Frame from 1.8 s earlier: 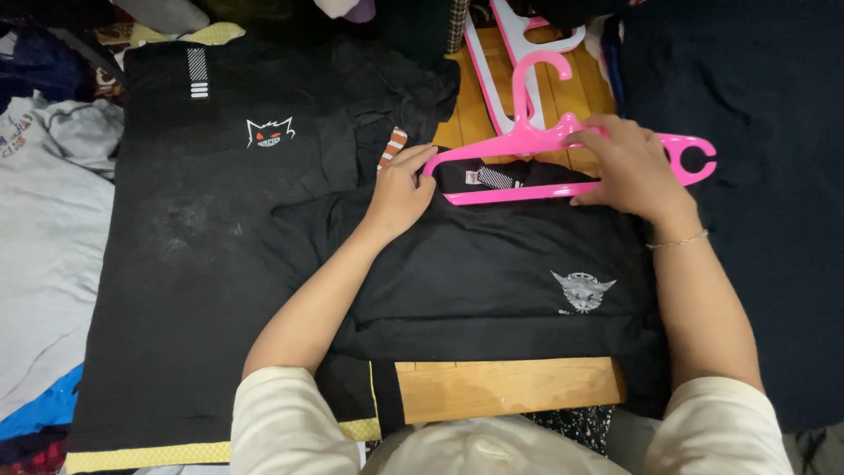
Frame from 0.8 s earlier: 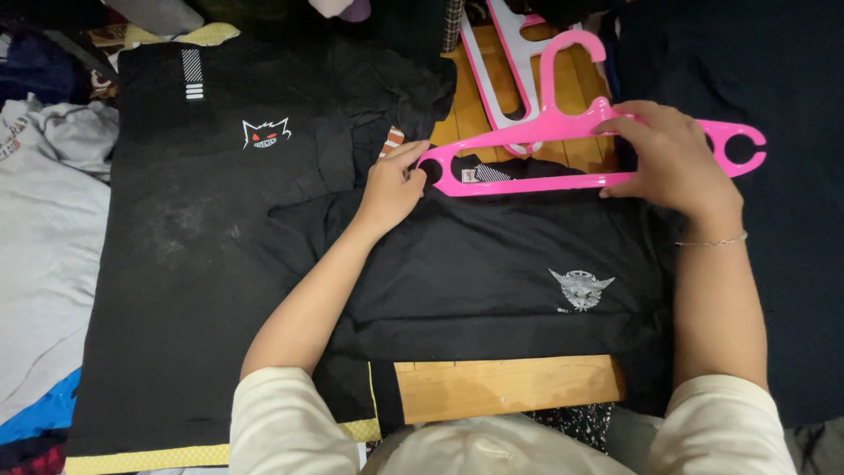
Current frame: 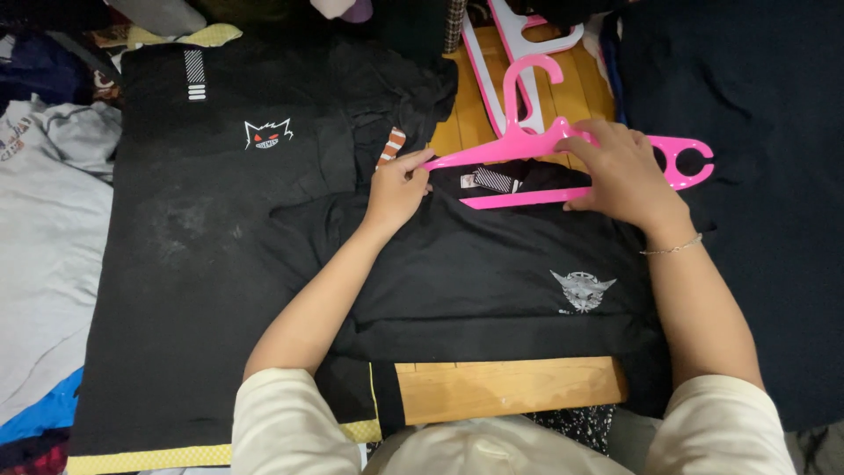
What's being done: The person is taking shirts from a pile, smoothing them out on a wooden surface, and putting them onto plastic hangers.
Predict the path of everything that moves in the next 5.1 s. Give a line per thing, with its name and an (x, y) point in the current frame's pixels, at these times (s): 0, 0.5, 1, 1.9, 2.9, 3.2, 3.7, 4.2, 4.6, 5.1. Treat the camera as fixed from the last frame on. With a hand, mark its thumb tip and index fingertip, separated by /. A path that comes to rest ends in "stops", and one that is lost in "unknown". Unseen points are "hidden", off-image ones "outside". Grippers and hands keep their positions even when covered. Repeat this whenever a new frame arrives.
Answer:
pink plastic hanger: (530, 146) (505, 159) (518, 153) (493, 163) (485, 163) (487, 163) (484, 167) (491, 162) (476, 172) (474, 173)
left hand: (420, 171)/(431, 149) (434, 173)/(445, 147) (423, 225)/(429, 153) (438, 221)/(424, 129) (344, 215)/(346, 182) (420, 225)/(420, 166) (434, 233)/(435, 162) (424, 215)/(426, 163) (443, 218)/(445, 156) (432, 201)/(428, 138)
right hand: (575, 213)/(562, 150) (547, 224)/(537, 162) (557, 218)/(552, 165) (525, 230)/(525, 183) (514, 224)/(520, 183) (515, 225)/(521, 184) (513, 230)/(519, 190) (525, 223)/(531, 183) (508, 234)/(511, 196) (491, 238)/(501, 197)

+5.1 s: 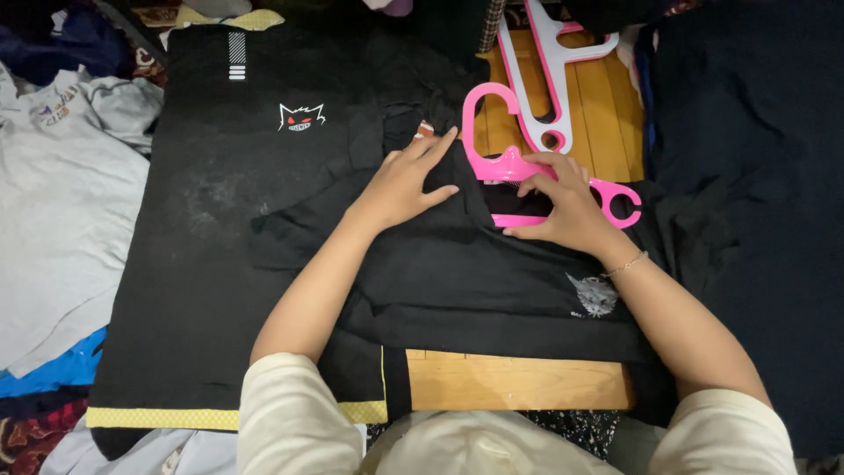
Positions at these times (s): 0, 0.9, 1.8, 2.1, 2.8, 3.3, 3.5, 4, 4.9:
pink plastic hanger: (497, 169) (486, 154) (476, 140) (480, 141) (486, 154) (494, 167) (497, 167) (516, 153) (520, 146)
black T-shirt with gray winged logo: (494, 282) (497, 272) (502, 265) (506, 260) (507, 261) (504, 268) (505, 268) (505, 261) (506, 257)
left hand: (453, 193)/(455, 132) (447, 222)/(453, 142) (439, 213)/(437, 129) (446, 210)/(434, 129) (438, 217)/(439, 142) (440, 228)/(451, 150) (444, 228)/(453, 147) (436, 214)/(434, 134) (438, 207)/(440, 139)
right hand: (508, 234)/(521, 194) (500, 214)/(511, 188) (563, 219)/(570, 205) (600, 205)/(603, 191) (622, 194)/(626, 191) (547, 194)/(553, 169) (533, 192)/(536, 164) (560, 169)/(561, 150) (566, 161)/(571, 138)

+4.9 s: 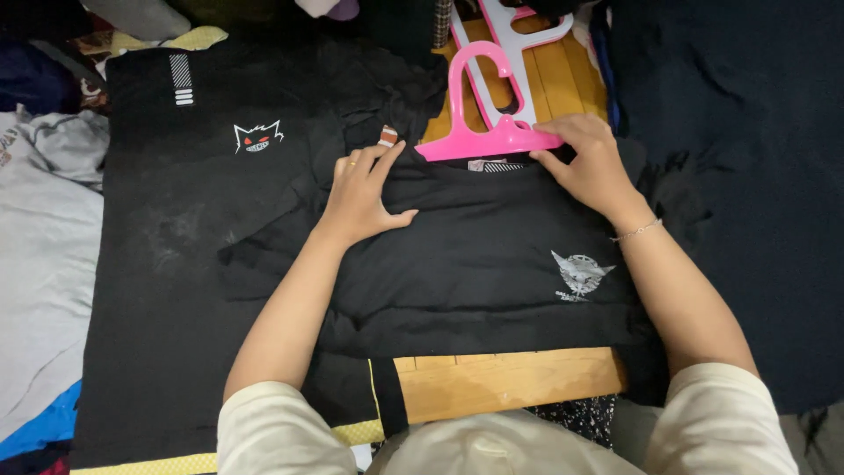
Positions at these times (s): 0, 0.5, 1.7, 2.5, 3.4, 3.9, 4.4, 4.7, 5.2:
pink plastic hanger: (485, 142) (447, 118) (576, 94) (841, 9) outside outside outside outside outside
black T-shirt with gray winged logo: (485, 257) (475, 231) (577, 224) (774, 158) (795, 111) (811, 87) (818, 91) (842, 91) (835, 79)
left hand: (410, 214)/(402, 145) (389, 199)/(366, 132) (486, 193)/(473, 115) (707, 100)/(707, 19) (729, 34)/outside (700, 5)/outside outside outside (783, 162)/(831, 132)
right hand: (534, 152)/(535, 129) (643, 117)/(642, 116) (736, 198)/(736, 182) outside outside outside outside outside outside

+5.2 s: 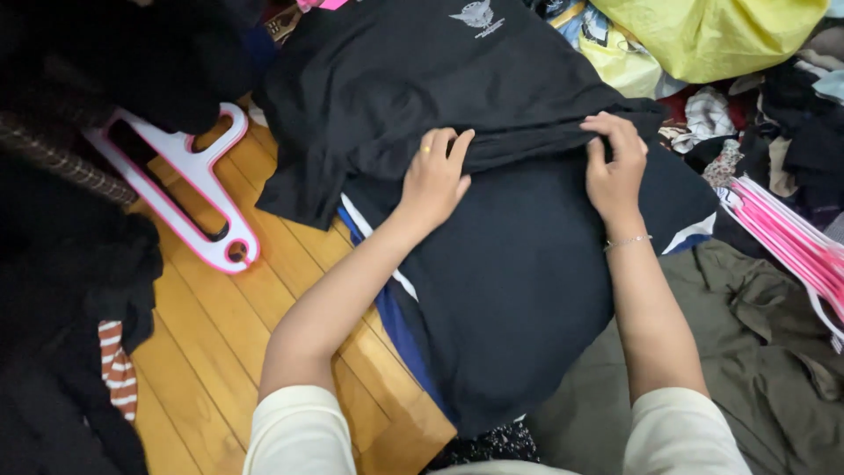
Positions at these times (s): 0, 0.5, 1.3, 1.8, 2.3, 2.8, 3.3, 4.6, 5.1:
black T-shirt with gray winged logo: (442, 92) (449, 115) (484, 147) (488, 160) (488, 175) (484, 184) (480, 190) (484, 167) (500, 214)
left hand: (462, 167)/(469, 132) (464, 230)/(480, 209) (478, 307)/(498, 322) (457, 303)/(474, 316) (490, 366)/(508, 341) (501, 392)/(542, 373) (487, 393)/(534, 366) (543, 433)/(558, 394) (438, 191)/(441, 168)
right hand: (595, 137)/(583, 129) (597, 171)/(583, 151) (712, 169)/(713, 145) (742, 187)/(731, 154) (703, 194)/(713, 164) (720, 190)/(720, 182) (688, 175)/(693, 150) (731, 168)/(725, 162) (482, 160)/(475, 142)

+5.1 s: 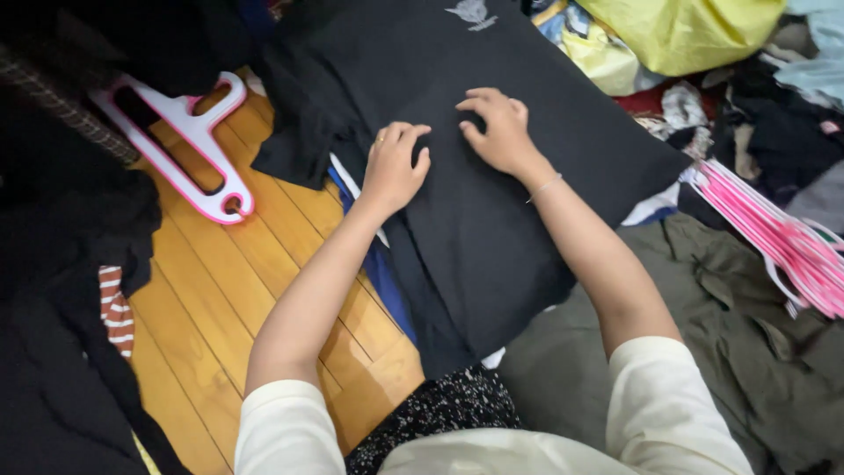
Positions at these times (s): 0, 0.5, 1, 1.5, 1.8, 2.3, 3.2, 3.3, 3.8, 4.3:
black T-shirt with gray winged logo: (481, 178) (473, 138) (466, 114) (470, 108) (475, 112) (482, 115) (491, 116) (492, 118) (497, 112) (497, 112)
left hand: (424, 152)/(427, 130) (329, 78)/(309, 52) (325, 65)/(282, 6) (331, 71)/(279, 0) (305, 18)/(309, 17) (336, 70)/(298, 13) (336, 70)/(295, 9) (336, 70)/(297, 9) (316, 42)/(310, 6) (332, 67)/(316, 18)
right hand: (465, 126)/(458, 109) (349, 130)/(343, 100) (348, 122)/(339, 91) (350, 119)/(341, 88) (354, 118)/(345, 89) (358, 117)/(350, 89) stops

